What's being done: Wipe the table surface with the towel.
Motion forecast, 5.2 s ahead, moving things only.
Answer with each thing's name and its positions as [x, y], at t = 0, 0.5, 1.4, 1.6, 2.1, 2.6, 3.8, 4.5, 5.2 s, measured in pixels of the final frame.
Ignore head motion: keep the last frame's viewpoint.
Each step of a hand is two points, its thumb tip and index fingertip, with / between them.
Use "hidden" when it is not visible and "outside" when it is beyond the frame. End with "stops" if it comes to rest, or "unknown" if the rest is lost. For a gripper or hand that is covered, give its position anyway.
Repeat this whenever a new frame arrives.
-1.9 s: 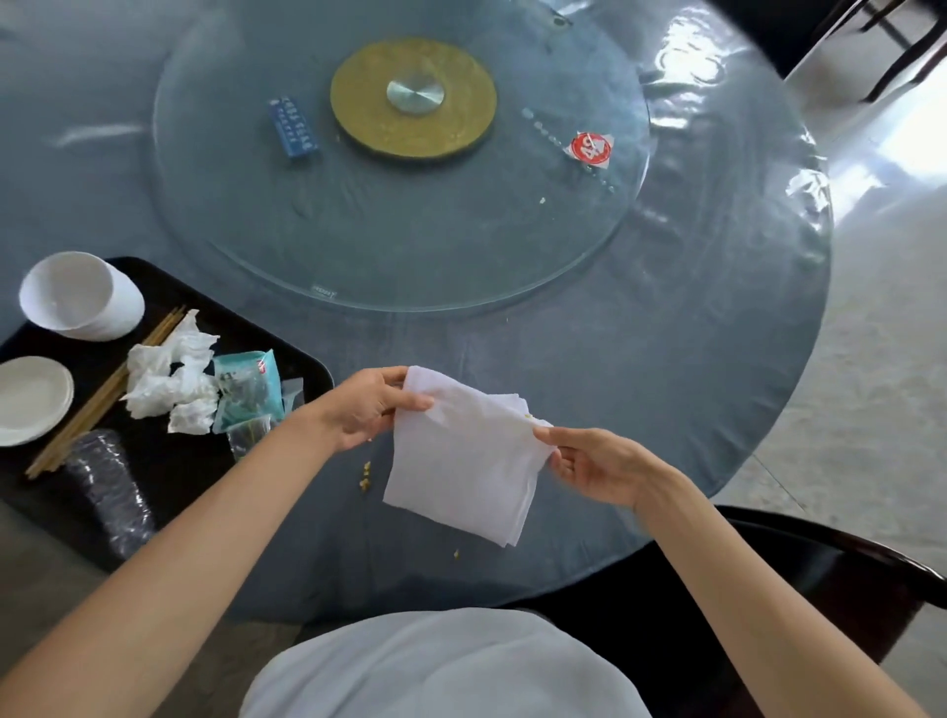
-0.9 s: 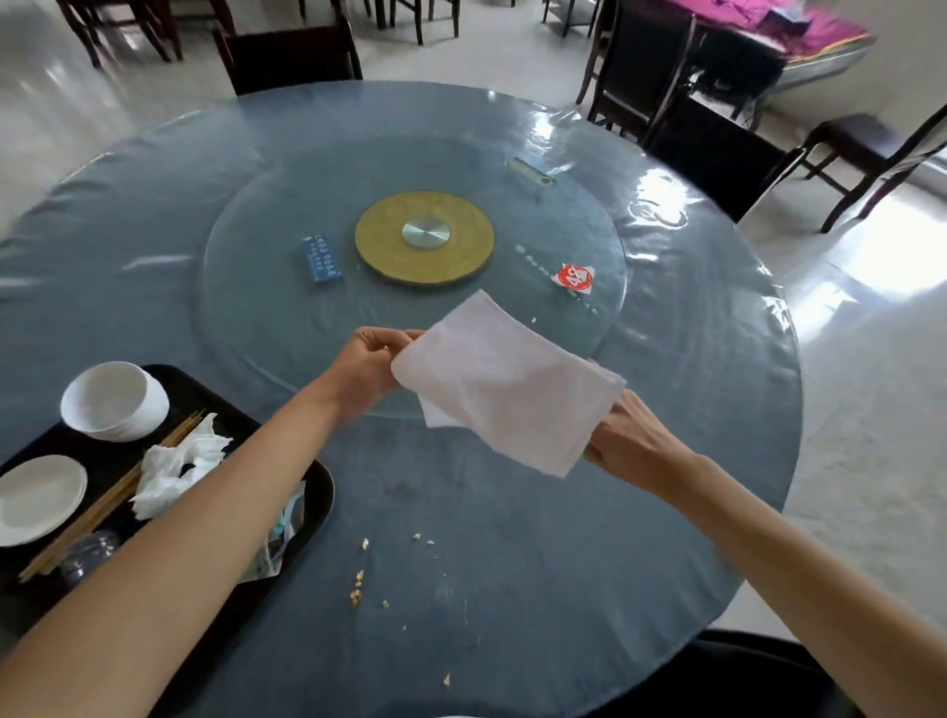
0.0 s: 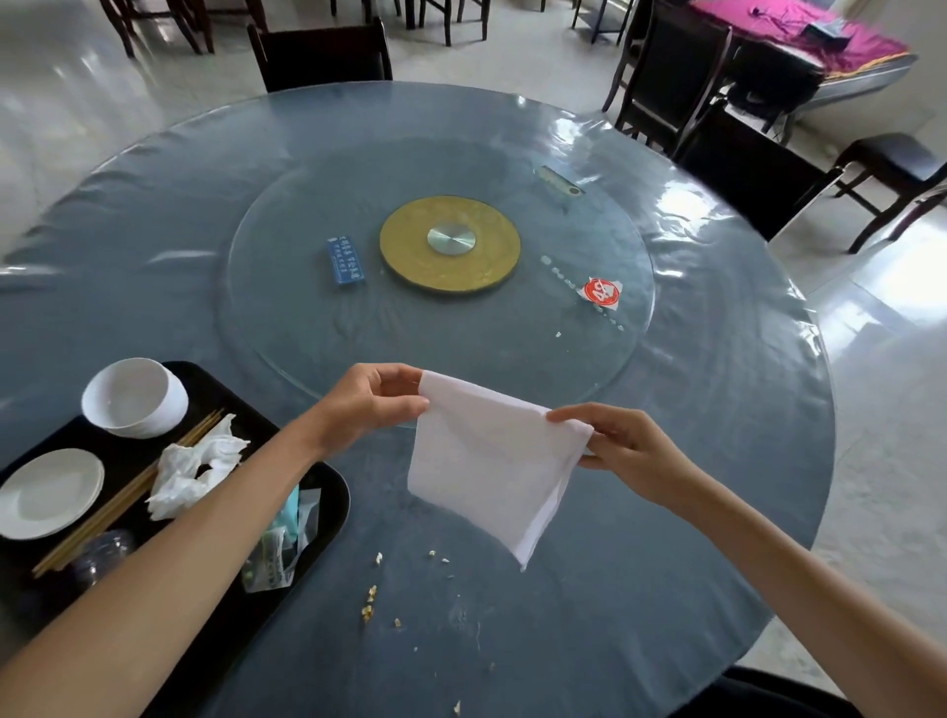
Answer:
white towel: [493, 462] [446, 321] [448, 294] [448, 297] [450, 282] [447, 282] [479, 249] [434, 424] [502, 290]
left hand: [425, 410]/[435, 390] [411, 274]/[410, 271] [436, 326]/[436, 281] [437, 315]/[437, 295] [426, 265]/[423, 266] [399, 287]/[404, 272] [404, 327]/[399, 305] [373, 317]/[373, 298] [393, 337]/[391, 314]
right hand: [584, 440]/[548, 427] [510, 327]/[492, 312] [446, 314]/[441, 282] [445, 311]/[442, 290] [474, 273]/[480, 267] [431, 303]/[417, 282] [466, 243]/[463, 229] [426, 437]/[401, 428] [487, 297]/[479, 288]

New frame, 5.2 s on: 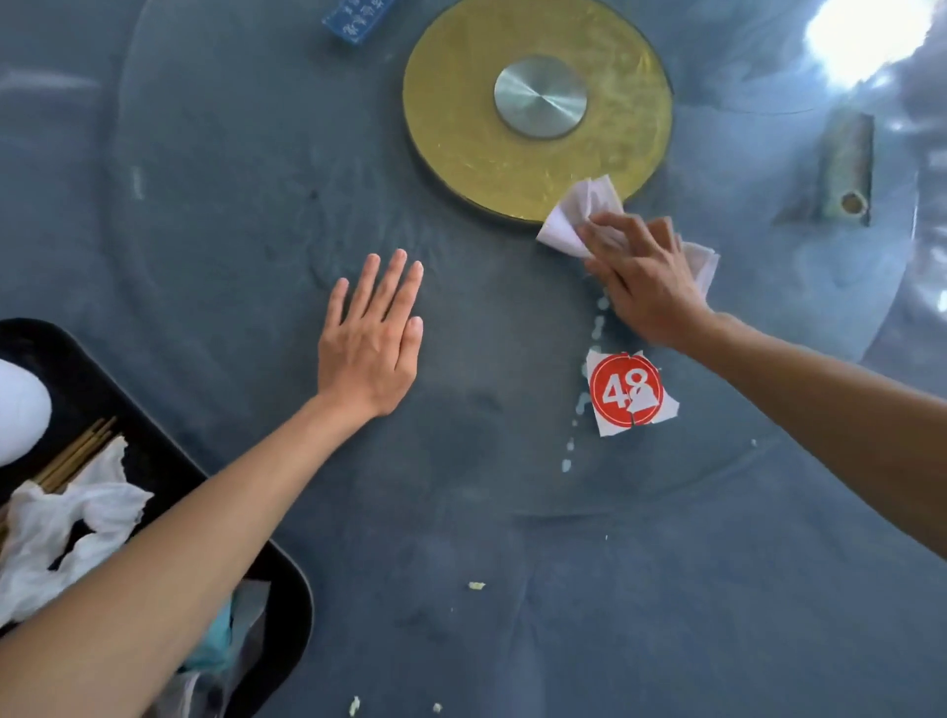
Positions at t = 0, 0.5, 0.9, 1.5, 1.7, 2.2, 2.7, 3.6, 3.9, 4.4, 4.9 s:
white towel: [624, 244] [500, 423] [627, 235] [523, 422] [664, 266] [406, 506] [664, 256] [586, 258] [494, 506] [542, 276] [615, 231]
left hand: [408, 319]/[408, 267] [425, 355]/[417, 297] [414, 341]/[407, 291] [392, 332]/[398, 289] [388, 327]/[394, 284] [348, 303]/[363, 266] [400, 324]/[400, 280] [439, 325]/[429, 275] [400, 302]/[402, 254] [402, 284]/[399, 234] [444, 342]/[413, 287]
right hand: [593, 256]/[578, 228] [493, 458]/[463, 451] [589, 234]/[590, 210] [512, 448]/[487, 431] [631, 245]/[627, 247] [395, 538]/[348, 526] [635, 225]/[627, 213] [562, 260]/[540, 236] [497, 519]/[440, 514] [519, 280]/[494, 258] [589, 206]/[571, 186]

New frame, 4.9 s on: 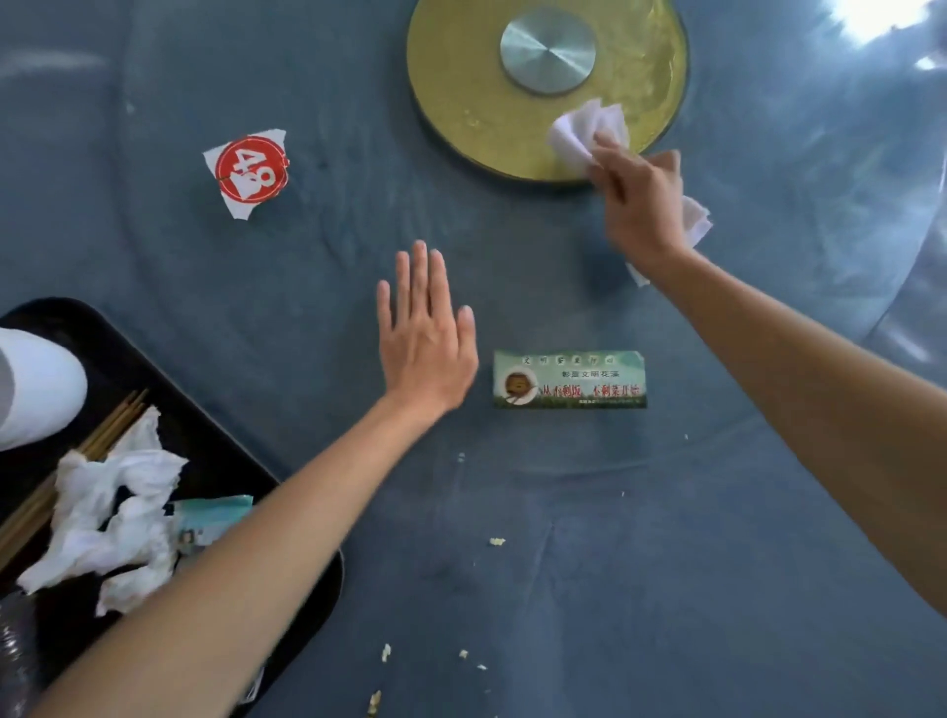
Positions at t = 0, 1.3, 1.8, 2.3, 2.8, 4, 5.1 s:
white towel: [627, 189] [596, 371] [535, 395] [649, 129] [642, 213] [555, 478] [651, 560]
left hand: [457, 308]/[425, 254] [411, 323]/[407, 266] [415, 285]/[402, 236] [449, 292]/[431, 242] [381, 263]/[374, 217] [396, 296]/[405, 247] [435, 397]/[418, 340]
right hand: [601, 164]/[582, 144] [587, 390]/[561, 357] [530, 413]/[487, 395] [614, 111]/[604, 96] [613, 226]/[585, 217] [560, 485]/[507, 492] [615, 564]/[606, 526]

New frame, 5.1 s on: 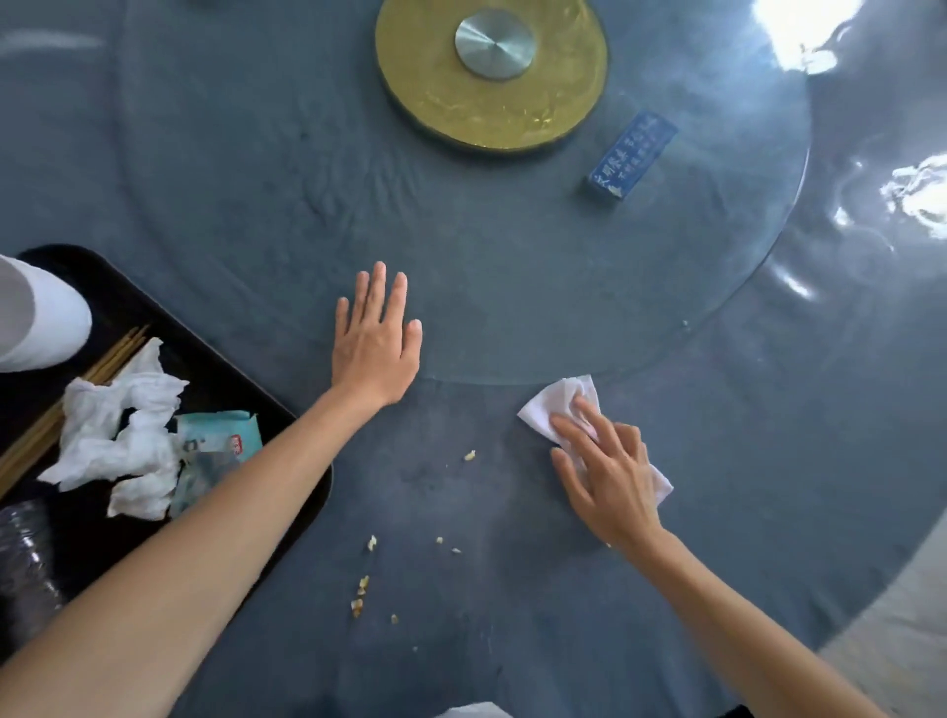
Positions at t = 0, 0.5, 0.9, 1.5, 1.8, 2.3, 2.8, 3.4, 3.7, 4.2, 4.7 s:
white towel: [592, 444] [608, 474] [585, 437] [519, 439] [513, 428] [459, 422] [472, 519] [421, 475] [390, 520] [435, 675] [439, 593]
left hand: [409, 321]/[392, 274] [416, 353]/[412, 309] [398, 344]/[412, 312] [397, 389]/[407, 344] [397, 389]/[404, 345] [391, 384]/[403, 356] [425, 561]/[435, 523] [379, 508]/[395, 469] [356, 538]/[375, 509] [402, 716]/[410, 686] [395, 612]/[412, 589]
right hand: [563, 449]/[556, 424] [588, 462]/[594, 421] [551, 416]/[567, 384] [492, 457]/[510, 412] [488, 448]/[489, 409] [448, 456]/[430, 412] [477, 565]/[427, 548] [450, 485]/[443, 459] [416, 532]/[396, 506] [467, 682]/[434, 674] [465, 605]/[452, 576]

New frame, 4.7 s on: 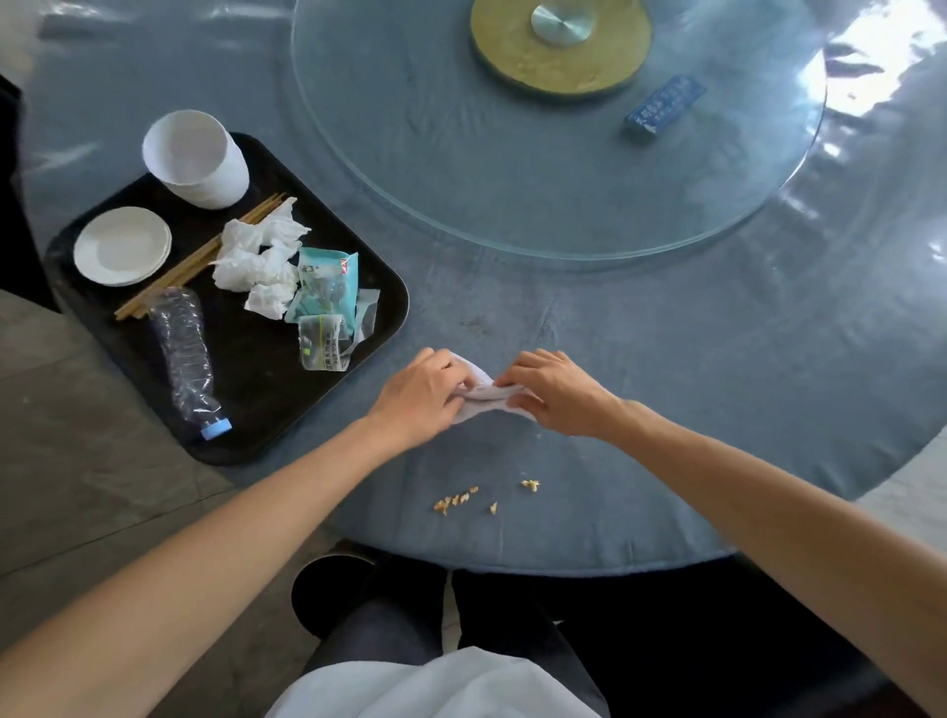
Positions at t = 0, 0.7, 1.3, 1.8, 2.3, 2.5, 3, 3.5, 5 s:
white towel: [488, 391] [494, 413] [494, 413] [494, 413] [494, 413] [494, 413] [494, 413] [494, 413] [479, 489]
black metal-rimmed waste pot: [333, 592] [333, 592] [333, 592] [333, 592] [343, 599] [341, 619] [308, 714] outside [429, 632]
left hand: [452, 398]/[467, 386] [392, 452]/[387, 376] outside/[213, 677] [317, 663]/[292, 669] [344, 648]/[316, 638] [342, 674]/[309, 661] outside outside [396, 710]/[343, 656]
right hand: [509, 400]/[499, 386] [455, 460]/[468, 368] [318, 713]/[303, 629] [378, 623]/[385, 579] [396, 614]/[389, 577] [395, 632]/[390, 591] outside/[386, 669] [409, 667]/[408, 650] [497, 514]/[480, 480]

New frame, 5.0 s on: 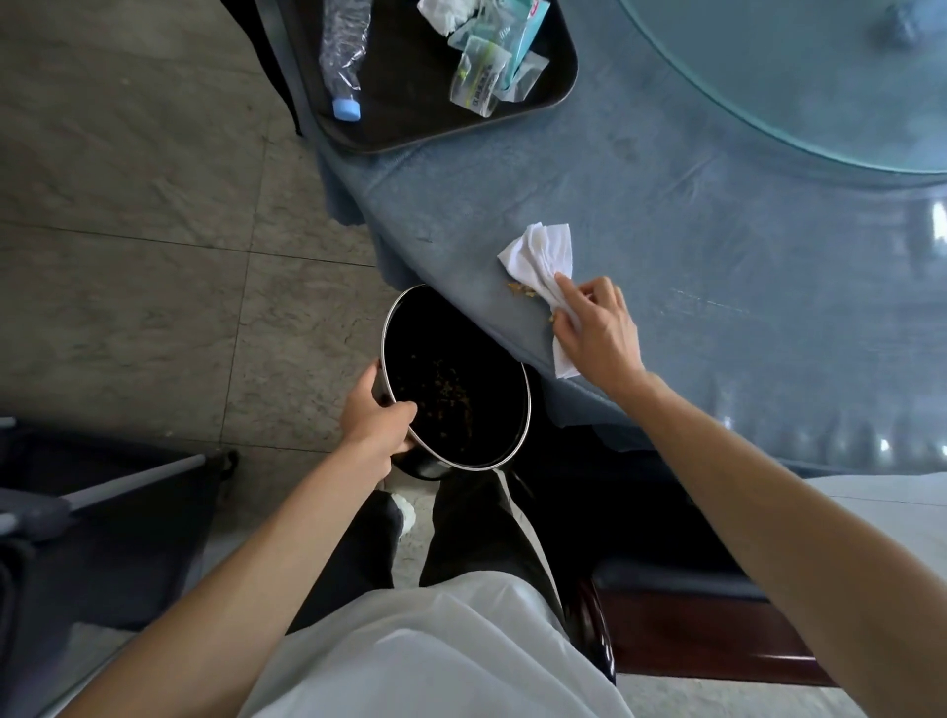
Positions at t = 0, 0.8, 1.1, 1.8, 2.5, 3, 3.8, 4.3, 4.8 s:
white towel: [555, 289] [629, 230] [557, 280] [720, 277] [429, 373] [429, 377] [409, 382] [340, 404] [242, 425]
black metal-rimmed waste pot: [454, 382] [448, 379] [448, 375] [468, 381] [410, 397] [368, 397] [362, 405] [244, 417] [244, 417]
left hand: [408, 416]/[377, 360] [401, 418]/[374, 359] [404, 415]/[373, 362] [422, 411]/[390, 359] [377, 425]/[370, 401] [350, 428]/[345, 415] [350, 437]/[351, 433] [284, 401]/[297, 399] [92, 484]/[116, 460]
right hand: [562, 316]/[561, 281] [638, 255]/[641, 215] [574, 310]/[566, 270] [724, 302]/[730, 269] [439, 392]/[433, 362] [410, 389]/[411, 367] [386, 395]/[388, 376] [300, 427]/[298, 395] [131, 458]/[153, 454]

